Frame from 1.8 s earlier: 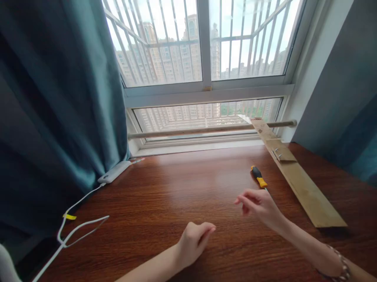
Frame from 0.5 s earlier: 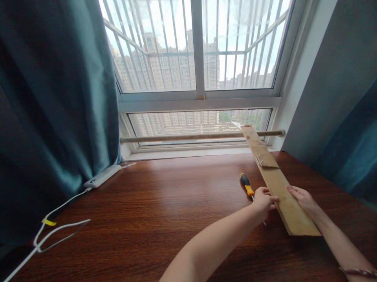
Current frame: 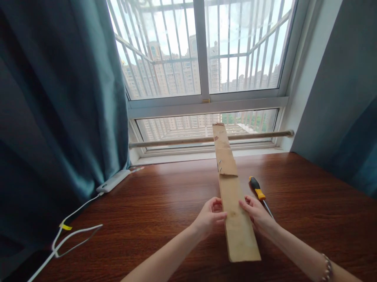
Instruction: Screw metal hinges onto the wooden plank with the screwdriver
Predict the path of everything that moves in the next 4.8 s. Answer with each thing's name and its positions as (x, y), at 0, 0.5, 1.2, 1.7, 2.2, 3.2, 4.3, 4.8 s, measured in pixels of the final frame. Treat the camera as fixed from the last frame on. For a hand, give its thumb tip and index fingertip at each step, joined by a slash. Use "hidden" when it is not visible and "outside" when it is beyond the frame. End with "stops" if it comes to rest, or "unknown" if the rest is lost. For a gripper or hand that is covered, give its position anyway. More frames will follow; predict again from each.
long wooden plank: (230, 188) (217, 190) stops
black and yellow screwdriver: (260, 194) (260, 194) (260, 194) (260, 194) (260, 194) (253, 174) (221, 153) (219, 157)
small square wooden piece: (227, 164) (214, 167) (215, 170) (216, 170) (211, 168) (197, 177) stops
metal hinge: (219, 167) (206, 170) (208, 173) (208, 174) (205, 173) (208, 175) stops
left hand: (231, 214)/(225, 205) (217, 218)/(214, 209) (217, 221)/(217, 211) (215, 190)/(207, 171) (216, 179)/(209, 170) (204, 175)/(204, 173) stops
right hand: (239, 200)/(237, 202) (227, 202)/(226, 204) (227, 204)/(227, 207) (225, 190)/(227, 179) (211, 188)/(215, 171) (251, 169)/(254, 174) (219, 153)/(222, 153) (216, 158)/(222, 158)

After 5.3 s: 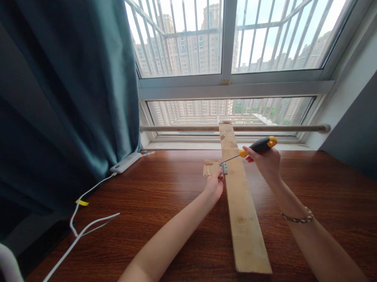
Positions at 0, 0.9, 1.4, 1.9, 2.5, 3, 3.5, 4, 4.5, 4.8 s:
right hand: (244, 146)/(248, 153) (243, 152)/(245, 152) (242, 149)/(247, 151) (239, 153)/(247, 156) (244, 149)/(246, 150) (239, 153)/(242, 152) (239, 151)/(246, 157) (239, 154)/(245, 155) (241, 151)/(246, 157) (238, 155)/(242, 152)

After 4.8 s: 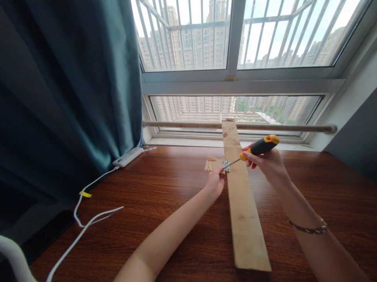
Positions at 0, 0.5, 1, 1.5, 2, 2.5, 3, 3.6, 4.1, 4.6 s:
black and yellow screwdriver: (251, 152) (248, 154) (250, 153) (248, 154) (250, 151) (259, 148) (260, 144) (252, 147) (251, 150) (278, 145)
right hand: (242, 153)/(246, 150) (241, 158)/(245, 154) (241, 152)/(248, 148) (242, 157)/(247, 154) (245, 155)/(250, 144) (255, 142)/(264, 145) (260, 140)/(266, 140) (251, 144)/(256, 143) (246, 150)/(252, 152) (276, 137)/(284, 138)

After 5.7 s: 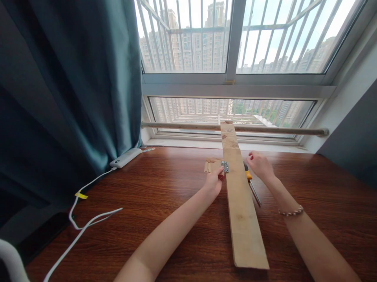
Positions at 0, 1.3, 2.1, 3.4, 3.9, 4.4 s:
small square wooden piece: (212, 166) (212, 166) (212, 166) (155, 182) (150, 179) (157, 177)
left hand: (224, 167)/(222, 165) (224, 167)/(221, 165) (224, 167)/(221, 165) (161, 178)/(147, 175) (158, 181)/(150, 179) (162, 181)/(156, 176)
right hand: (246, 159)/(247, 159) (236, 155)/(237, 157) (222, 161)/(221, 161) (181, 178)/(184, 181) (162, 181)/(160, 173) unknown

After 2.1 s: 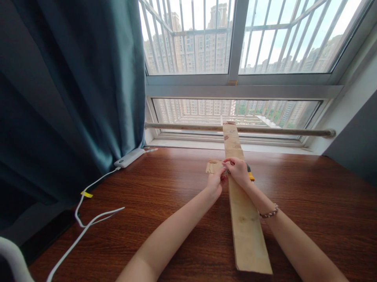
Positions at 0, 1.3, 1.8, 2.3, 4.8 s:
small square wooden piece: (214, 167) (157, 182) (153, 179) (160, 178) (160, 176)
left hand: (226, 168)/(223, 165) (164, 178)/(150, 175) (160, 181)/(153, 179) (164, 182)/(159, 176) (226, 161)/(229, 165)
right hand: (225, 162)/(223, 162) (183, 179)/(186, 181) (165, 181)/(162, 173) unknown

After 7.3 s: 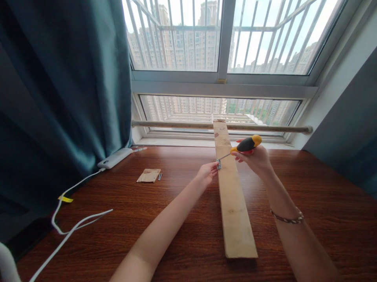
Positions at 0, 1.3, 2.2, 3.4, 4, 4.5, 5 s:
black and yellow screwdriver: (239, 148) (243, 148) (240, 150) (238, 150) (260, 142) (247, 171) (245, 173)
right hand: (231, 152)/(236, 144) (236, 145)/(241, 154) (230, 151)/(233, 151) (233, 155)/(238, 147) (256, 136)/(260, 140) (242, 167)/(247, 168) (240, 169)/(246, 171)

